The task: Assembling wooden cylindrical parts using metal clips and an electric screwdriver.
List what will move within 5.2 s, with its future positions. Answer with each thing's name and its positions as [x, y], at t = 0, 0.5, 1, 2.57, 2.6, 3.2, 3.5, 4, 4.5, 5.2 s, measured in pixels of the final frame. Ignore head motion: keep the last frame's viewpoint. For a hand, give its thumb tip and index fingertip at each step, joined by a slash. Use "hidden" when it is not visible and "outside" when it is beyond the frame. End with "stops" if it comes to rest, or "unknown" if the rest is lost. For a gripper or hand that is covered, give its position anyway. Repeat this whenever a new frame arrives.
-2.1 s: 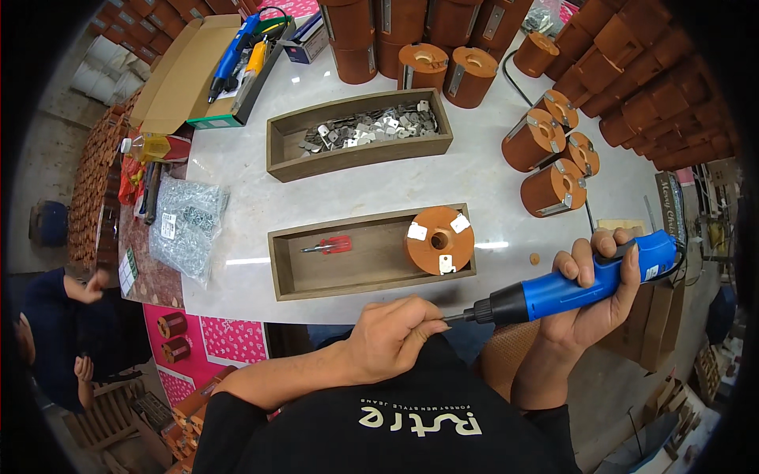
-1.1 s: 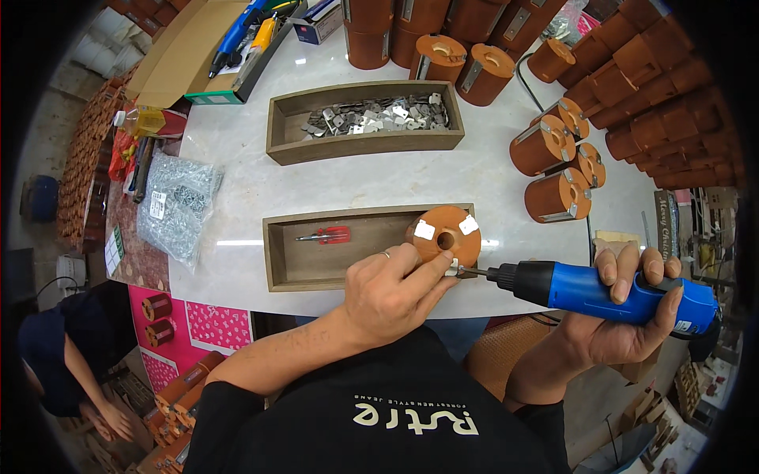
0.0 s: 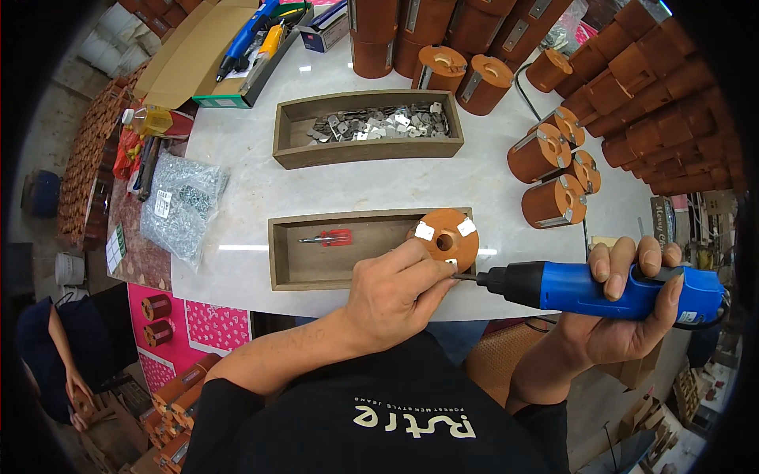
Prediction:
blue electric screwdriver: [596, 289] [606, 283] [599, 284] [580, 302] [581, 303] [615, 303] [628, 314] [626, 340] [611, 340] [578, 339]
wooden cylinder with metal clips: [446, 241] [444, 239] [446, 240] [445, 240] [445, 240] [445, 238] [440, 239] [598, 127] [587, 115] [587, 115]
wooden cylinder with metal strips: [484, 84] [484, 84] [484, 84] [484, 84] [484, 84] [484, 84] [484, 84] [484, 84] [486, 87] [503, 117]
left hand: [447, 281]/[453, 269] [450, 286]/[459, 251] [450, 279]/[458, 251] [456, 281]/[454, 246] [456, 281]/[454, 246] [436, 284]/[443, 244] [432, 284]/[441, 243] [602, 157]/[601, 122] [520, 82]/[508, 60] [484, 134]/[498, 109]
right hand: [676, 291]/[675, 250] [658, 289]/[661, 221] [640, 290]/[650, 213] [528, 301]/[567, 226] [524, 302]/[564, 227] [660, 357]/[693, 276] [647, 316]/[661, 278] [628, 328]/[639, 318] [614, 329]/[625, 319] [549, 330]/[570, 312]

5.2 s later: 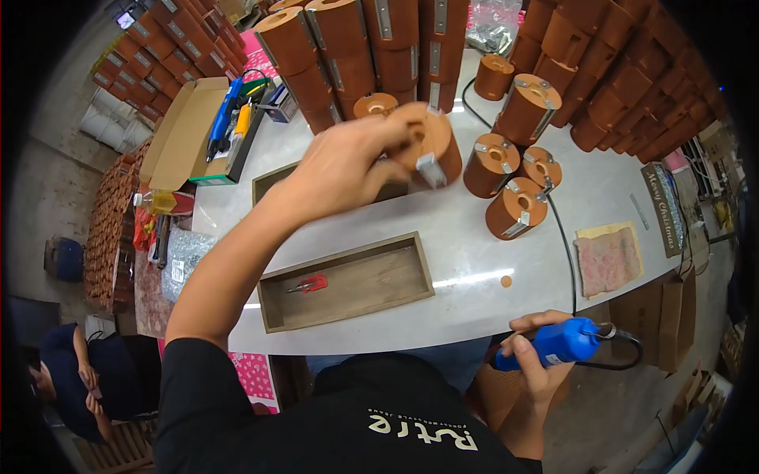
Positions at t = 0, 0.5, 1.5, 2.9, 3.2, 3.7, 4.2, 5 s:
blue electric screwdriver: [551, 344] [449, 323] [448, 316] [506, 314] [513, 313] [491, 314] [487, 319] [476, 350]
wooden cylinder with metal strips: [425, 146] [365, 269] [373, 281] stops
left hand: [397, 172]/[404, 144] [331, 294]/[346, 265] [337, 303]/[362, 280] [338, 192]/[332, 188] [319, 175]/[317, 172] [340, 252]/[338, 246] [359, 317]/[371, 306] [349, 353]/[360, 343]
right hand: [515, 340]/[537, 317] [429, 341]/[428, 300] [428, 334]/[425, 309] [469, 322]/[486, 296] [476, 319]/[493, 294] [453, 325]/[468, 300] [447, 331]/[461, 304] [513, 360]/[529, 310]

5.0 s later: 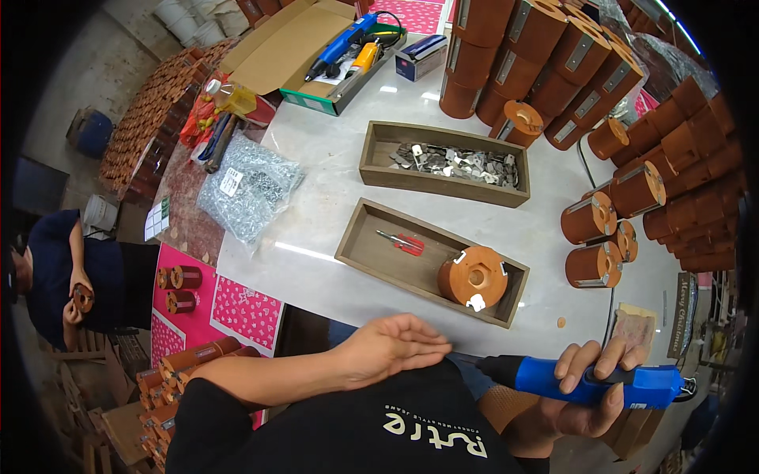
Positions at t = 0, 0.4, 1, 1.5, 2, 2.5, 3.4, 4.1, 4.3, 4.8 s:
blue electric screwdriver: [584, 379] [569, 380] [579, 378] [584, 374] [594, 368] [593, 369] [597, 367] stops
small metal clip: [477, 302] [477, 302] [477, 302] [477, 302] [477, 302] [477, 302] [477, 304] [470, 305] [467, 302] [461, 296]
small screw: hidden hidden hidden hidden [469, 347] [471, 359] [486, 337] [485, 342] [487, 340] [488, 336]
left hand: [423, 342]/[437, 334] [457, 320]/[475, 319] [442, 335]/[457, 332] [446, 355]/[457, 345] [456, 351]/[463, 348] [460, 360]/[463, 352] [458, 316]/[478, 296] [460, 308]/[472, 292] [466, 307]/[477, 294] [451, 309]/[469, 302]
right hand: [617, 394]/[628, 360] [602, 393]/[614, 356] [630, 391]/[637, 357] [634, 383]/[640, 349] [648, 376]/[654, 347] [649, 368]/[652, 339] [653, 374]/[655, 348] [643, 374]/[648, 343] [645, 373]/[650, 343] [649, 374]/[655, 340]

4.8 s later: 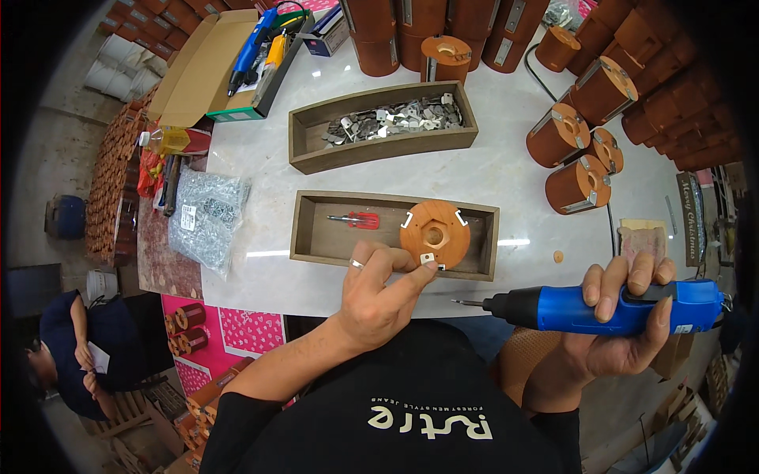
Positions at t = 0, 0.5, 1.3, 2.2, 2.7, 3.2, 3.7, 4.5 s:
blue electric screwdriver: [601, 308] [600, 267] [561, 245] [513, 273] [489, 297] [473, 291] [475, 305] [642, 292]
wooden cylinder with metal strips: [434, 233] [441, 233] [446, 232] [453, 233] [455, 232] [458, 230] [458, 229] [432, 237]
small metal clip: [427, 260] [442, 258] [445, 257] [448, 258] [447, 257] [447, 255] [446, 256] [467, 237]
small screw: [455, 301] [433, 261] [397, 258] hidden hidden hidden hidden hidden
left hand: [420, 276]/[433, 265] [435, 275]/[445, 266] [435, 275]/[447, 264] [431, 280]/[445, 266] [429, 278]/[439, 267] [436, 278]/[443, 263] [434, 276]/[441, 261] [434, 126]/[429, 120]
right hand: [666, 312]/[666, 266] [688, 272]/[677, 196] [639, 230]/[618, 140] [517, 266]/[541, 144] [425, 290]/[488, 186] [412, 280]/[461, 172] [422, 344]/[472, 210] [641, 282]/[660, 251]

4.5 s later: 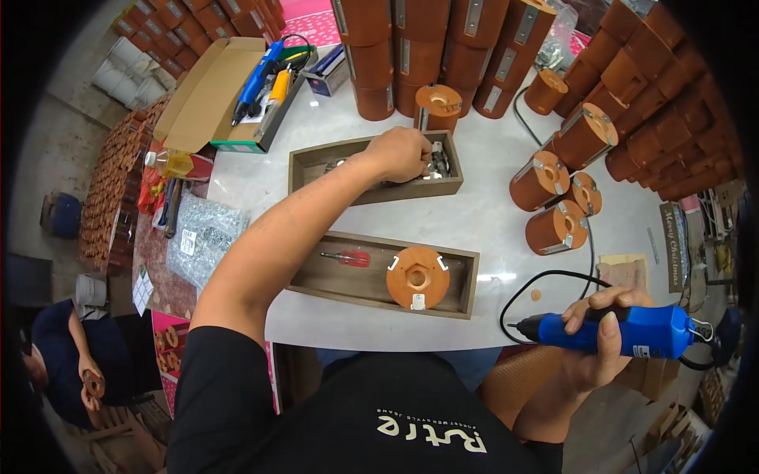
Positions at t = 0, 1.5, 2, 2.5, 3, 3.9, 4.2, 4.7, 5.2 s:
blue electric screwdriver: [607, 331] [489, 282] [485, 304] [483, 301] [483, 300] [479, 296] [482, 295] [528, 310] [547, 324]
small metal clip: hidden [402, 314] [411, 303] stops
left hand: [425, 174]/[421, 167] [398, 317]/[397, 315] [406, 307]/[406, 295] [395, 314]/[411, 301] [390, 319]/[409, 305] [386, 314]/[416, 305] [387, 313]/[412, 302] [232, 240]/[220, 236] [209, 228]/[207, 235]
right hand: [605, 322]/[626, 293] [452, 296]/[464, 264] [449, 320]/[463, 284] [449, 316]/[464, 284] [452, 311]/[464, 284] [447, 307]/[462, 289] [450, 305]/[463, 284] [497, 306]/[516, 271] [514, 319]/[537, 285]

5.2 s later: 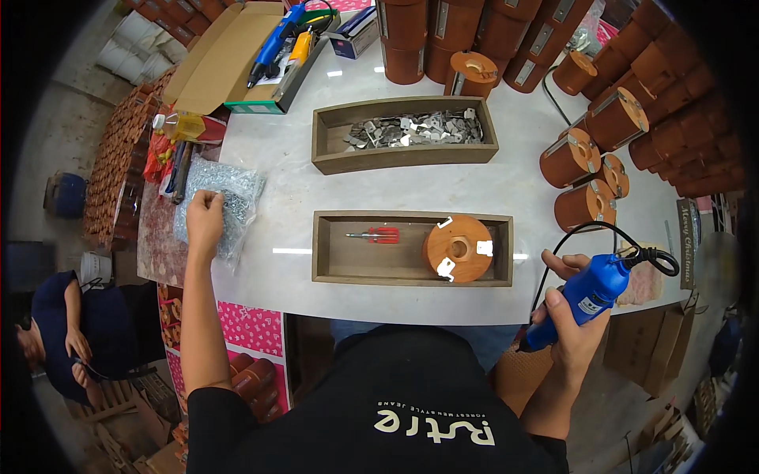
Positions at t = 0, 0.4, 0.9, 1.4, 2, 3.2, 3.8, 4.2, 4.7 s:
blue electric screwdriver: [581, 299] [580, 292] [575, 293] [597, 294] [606, 310] [607, 328] [599, 319] [608, 320] [601, 307]
small bunch of screws: hidden [202, 212] hidden hidden hidden [446, 316] hidden hidden hidden
left hand: [219, 195]/[218, 202] [196, 202]/[200, 208] [205, 196]/[206, 218] [214, 194]/[220, 198] [390, 245]/[400, 251] [437, 300]/[439, 317] [441, 308]/[443, 290] [435, 282]/[450, 260] [429, 287]/[447, 276]
right hand: [550, 292]/[572, 258] [549, 283]/[569, 250] [545, 285]/[567, 250] [591, 284]/[601, 245] [649, 295]/[649, 262] [683, 339]/[682, 294] [683, 326]/[676, 282] [679, 342]/[679, 289] [667, 352]/[683, 275]

